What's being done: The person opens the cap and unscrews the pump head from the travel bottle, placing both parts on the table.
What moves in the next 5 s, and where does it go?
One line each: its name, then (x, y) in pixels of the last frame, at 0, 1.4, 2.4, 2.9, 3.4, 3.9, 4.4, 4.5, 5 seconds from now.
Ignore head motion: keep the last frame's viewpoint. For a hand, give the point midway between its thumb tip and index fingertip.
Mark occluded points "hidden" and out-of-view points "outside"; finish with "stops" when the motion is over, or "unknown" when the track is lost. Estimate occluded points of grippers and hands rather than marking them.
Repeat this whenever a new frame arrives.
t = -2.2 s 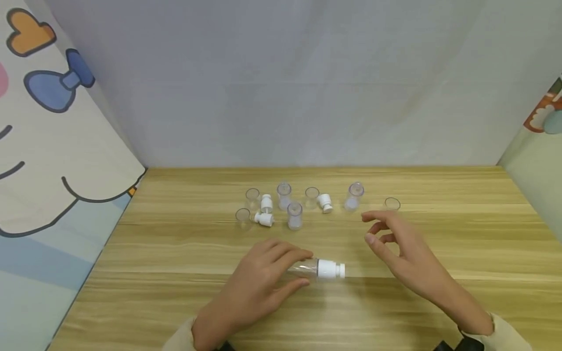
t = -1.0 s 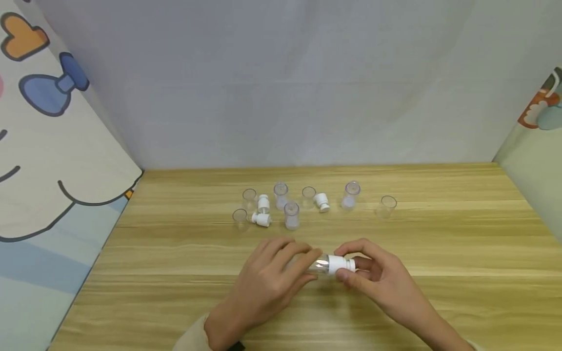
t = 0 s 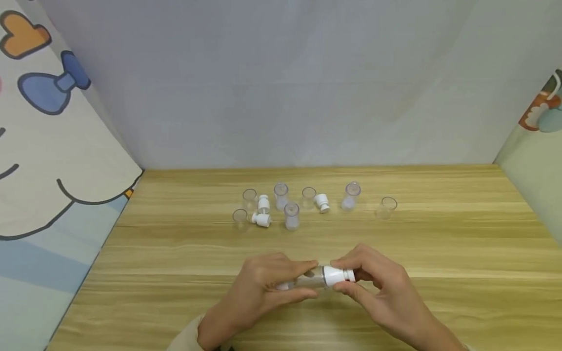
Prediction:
clear travel bottle: (303, 281) (311, 269) (299, 278) (301, 279) (301, 277) (301, 278) (302, 278) stops
right hand: (326, 274) (324, 259) (317, 283) (322, 263) (317, 272) (316, 277) (323, 261) (325, 258) (322, 268)

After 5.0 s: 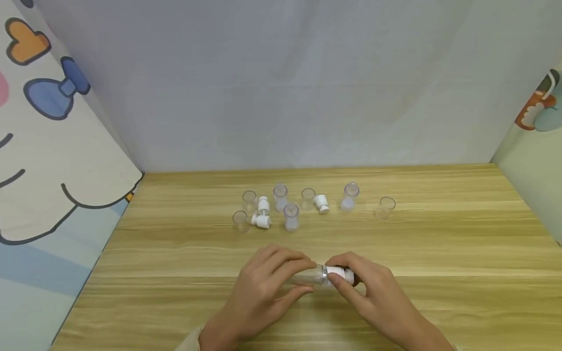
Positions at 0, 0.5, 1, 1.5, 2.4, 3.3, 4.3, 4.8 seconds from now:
clear travel bottle: (305, 276) (301, 277) (299, 279) (296, 278) (290, 279) hidden (286, 272) (287, 268)
white pump head: (339, 276) (338, 275) (339, 276) (340, 271) (342, 227) (323, 217) stops
left hand: (310, 271) (309, 271) (306, 273) (302, 271) (295, 271) unknown
right hand: (322, 269) (322, 274) (325, 277) (327, 269) (328, 224) (312, 216) (312, 216) (319, 222)

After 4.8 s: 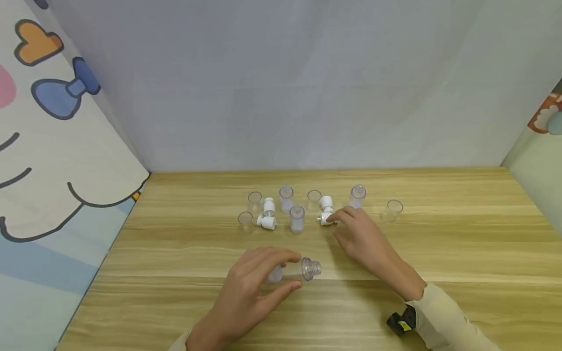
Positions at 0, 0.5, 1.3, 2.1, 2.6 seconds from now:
clear travel bottle: (293, 270) (300, 265) (324, 239) (335, 231) (333, 227)
left hand: (297, 265) (304, 257) (328, 232) (331, 225) (330, 222)
right hand: (325, 224) (336, 251) (353, 278) (354, 283) (353, 283)

